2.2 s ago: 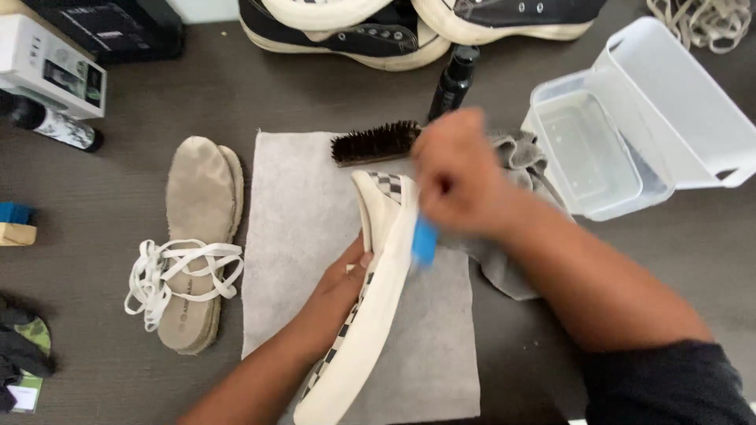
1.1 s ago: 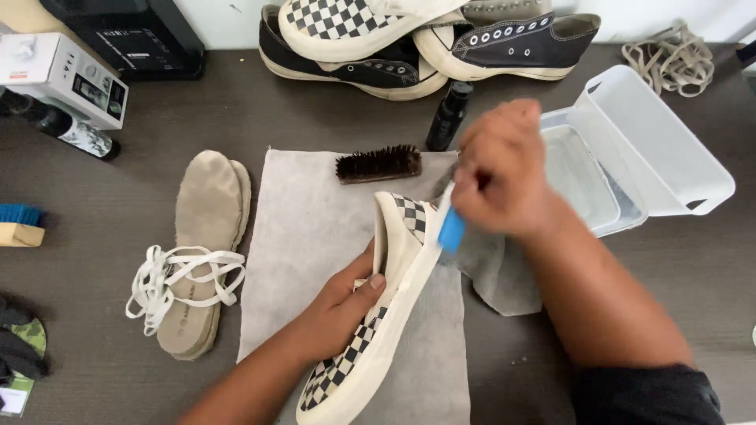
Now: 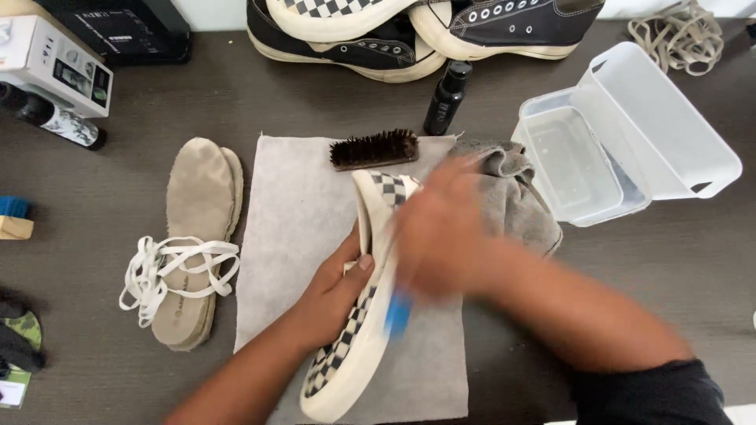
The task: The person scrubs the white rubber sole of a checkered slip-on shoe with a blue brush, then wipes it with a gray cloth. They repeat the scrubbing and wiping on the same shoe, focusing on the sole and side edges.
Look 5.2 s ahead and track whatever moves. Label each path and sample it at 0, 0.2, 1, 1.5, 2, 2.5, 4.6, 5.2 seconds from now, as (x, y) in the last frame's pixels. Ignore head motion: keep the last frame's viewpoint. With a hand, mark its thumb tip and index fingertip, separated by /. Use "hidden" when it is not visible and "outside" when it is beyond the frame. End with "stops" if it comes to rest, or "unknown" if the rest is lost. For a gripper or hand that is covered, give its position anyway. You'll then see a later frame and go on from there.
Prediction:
checkered slip-on shoe: (364, 297) (375, 293) (336, 276) (297, 245) (312, 251) (328, 301) (305, 306) (307, 297)
blue and red scrub brush: (400, 306) (431, 228) (424, 255) (384, 268) (398, 290) stops
gray cloth: (510, 201) (510, 201) (510, 201) (510, 201) (483, 227) (440, 187) (237, 241) (251, 298)
left hand: (369, 254)/(382, 213) (369, 255)/(374, 211) (320, 228)/(326, 186) (275, 202)/(326, 233) (295, 211)/(348, 245) (303, 283)/(328, 209) (298, 251)/(308, 209) (281, 252)/(281, 196)
right hand: (412, 239)/(414, 245) (438, 187)/(443, 190) (429, 216)/(428, 225) (399, 286)/(405, 283) (459, 224)/(457, 186) (503, 89)/(560, 6) (303, 224)/(285, 155) (322, 295)/(303, 230)

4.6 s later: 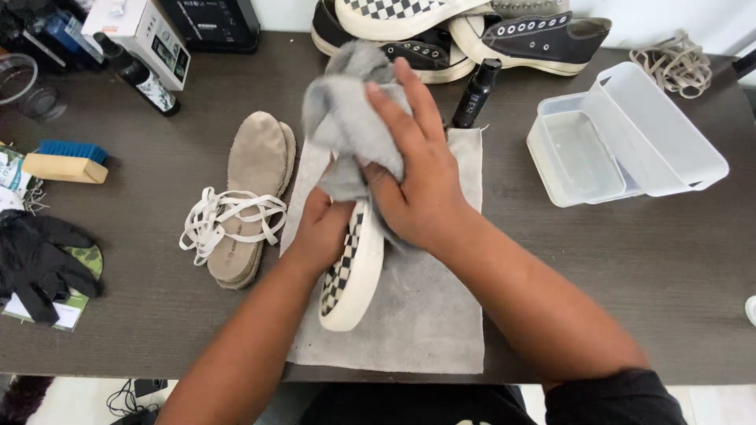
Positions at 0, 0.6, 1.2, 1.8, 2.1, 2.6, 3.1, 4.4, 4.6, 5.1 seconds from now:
checkered slip-on shoe: (358, 236) (359, 230) (373, 233) (384, 266) (350, 205) (358, 213) (346, 213) (338, 179) stops
gray cloth: (352, 128) (359, 166) (576, 175) (471, 167) (482, 132) (452, 137) (361, 202) (436, 171) (444, 167) (450, 178)
left hand: (360, 185)/(368, 155) (346, 184)/(346, 145) (358, 228)/(381, 190) (371, 259)/(392, 239) (336, 173)/(356, 147) (345, 175)/(363, 159) (347, 171)/(345, 149) (323, 147)/(318, 148) (332, 146)/(310, 146) (341, 157)/(293, 134)
right hand: (372, 156)/(372, 91) (379, 218)/(376, 154) (502, 260)/(514, 193) (468, 135)/(466, 116) (493, 126)/(520, 76) (458, 154)/(462, 91) (382, 231)/(355, 189) (433, 201)/(428, 170) (427, 214)/(420, 187) (443, 240)/(446, 224)

